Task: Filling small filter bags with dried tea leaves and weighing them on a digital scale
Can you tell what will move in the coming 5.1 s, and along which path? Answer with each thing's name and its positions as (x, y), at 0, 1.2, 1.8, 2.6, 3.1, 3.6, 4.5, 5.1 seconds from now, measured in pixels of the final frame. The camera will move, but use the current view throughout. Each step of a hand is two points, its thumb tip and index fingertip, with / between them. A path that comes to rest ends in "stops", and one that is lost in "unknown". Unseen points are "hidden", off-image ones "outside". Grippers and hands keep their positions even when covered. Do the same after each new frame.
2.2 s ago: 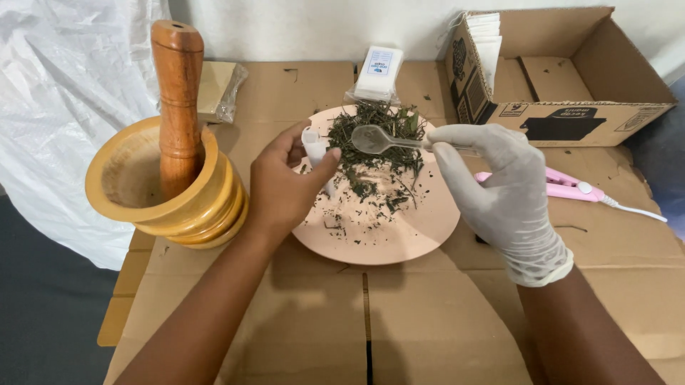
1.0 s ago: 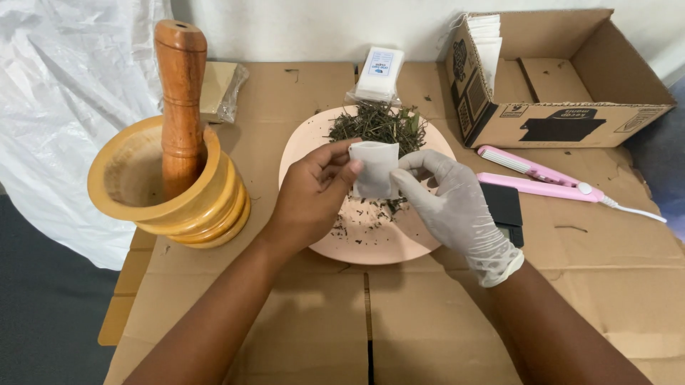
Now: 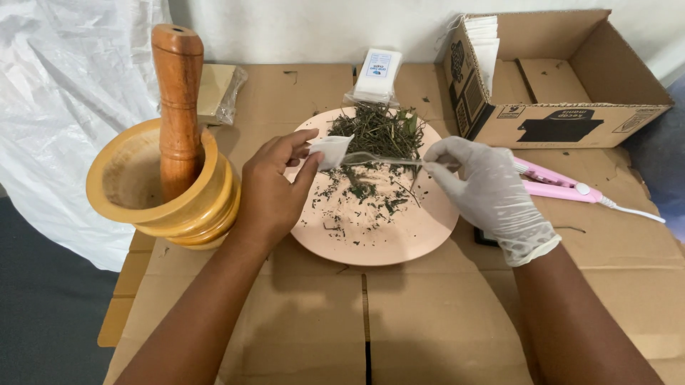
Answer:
small white filter bag: (330, 152) (345, 192) (335, 164) (340, 179) (345, 176) (361, 178) (369, 170) (374, 163)
clear plastic spoon: (385, 160) (390, 177) (400, 157) (396, 143) (396, 132) hidden hidden hidden
left hand: (317, 156)/(314, 132) (332, 199)/(337, 188) (330, 173)/(330, 160) (346, 183)/(341, 173) (343, 173)/(341, 174) (353, 177)/(358, 174) (360, 185)/(347, 136) (360, 181)/(366, 160)
right hand: (423, 171)/(421, 164) (430, 180)/(419, 174) (452, 149)/(439, 141) (457, 136)/(446, 131) (459, 131)/(450, 121) (369, 190)/(362, 157) (391, 181)/(389, 140) (393, 177)/(383, 161)

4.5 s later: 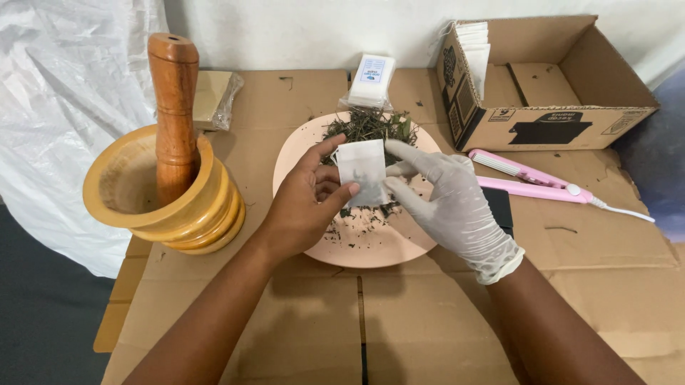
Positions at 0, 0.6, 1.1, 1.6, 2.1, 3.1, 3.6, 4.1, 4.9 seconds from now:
small white filter bag: (363, 172) (368, 165) (377, 153) (406, 167) (492, 177) (498, 193) (500, 192) (494, 190) (501, 192)
left hand: (354, 187)/(341, 139) (354, 184)/(360, 163) (357, 174)/(357, 139) (388, 183)/(400, 165) (472, 193)/(486, 172) (482, 210)/(490, 209) (475, 216)/(484, 210) (471, 214)/(479, 205) (475, 210)/(484, 195)
right hand: (385, 183)/(382, 143) (387, 179)/(376, 164) (404, 168)/(385, 153) (443, 166)/(428, 132) (523, 170)/(517, 129) (505, 235)/(494, 184) (493, 235)/(481, 188) (502, 213)/(494, 192) (514, 192)/(506, 179)

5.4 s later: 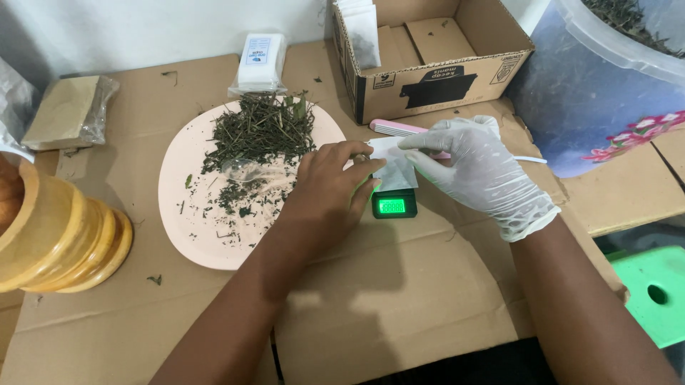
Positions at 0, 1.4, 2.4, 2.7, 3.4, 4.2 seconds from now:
small white filter bag: (393, 164) (390, 163) (393, 141) (396, 154) (392, 160) (392, 161)
left hand: (372, 184)/(379, 167) (371, 185)/(380, 168) (371, 178)/(377, 150) (372, 183)/(381, 169) stops
right hand: (408, 160)/(398, 148) (400, 176)/(396, 154) (402, 156)/(398, 128) (407, 162)/(399, 135) (412, 163)/(399, 145) (411, 163)/(398, 149)

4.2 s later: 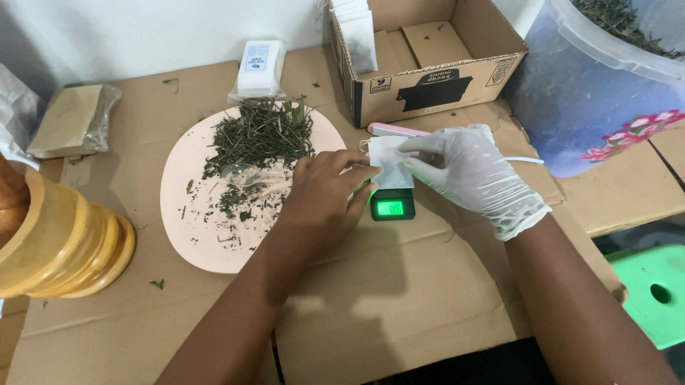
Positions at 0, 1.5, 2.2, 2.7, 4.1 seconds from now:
small white filter bag: (390, 163) (389, 162) (390, 159) (357, 135) (188, 165)
clear plastic spoon: (264, 175) (264, 175) (264, 175) hidden (290, 151)
left hand: (370, 188)/(377, 175) (370, 189)/(377, 175) (370, 187)/(376, 169) (348, 150)/(310, 96) (183, 169)/(191, 173)
right hand: (408, 165)/(396, 151) (395, 162)/(394, 142) (401, 162)/(394, 120) (357, 146)/(361, 117) (305, 156)/(298, 146)

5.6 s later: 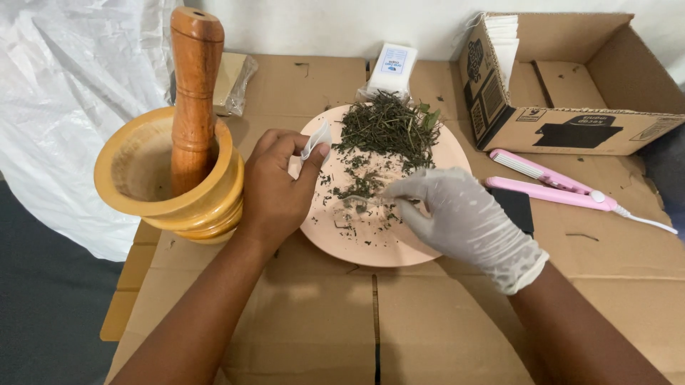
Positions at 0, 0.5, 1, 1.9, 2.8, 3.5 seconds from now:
small white filter bag: (318, 144) (320, 144) (316, 142) (324, 148) (326, 149) (345, 160)
clear plastic spoon: (369, 199) (379, 199) (363, 185) (415, 168) (376, 181) (419, 153)
left hand: (322, 146)/(315, 152) (324, 146)/(317, 151) (322, 143)/(317, 144) (330, 150)/(325, 153) (331, 150)/(331, 151) (332, 165)/(337, 160)
right hand: (399, 204)/(378, 199) (405, 201)/(385, 197) (388, 193)/(367, 183) (455, 154)/(440, 155) (406, 177)/(383, 172) (436, 163)/(430, 159)

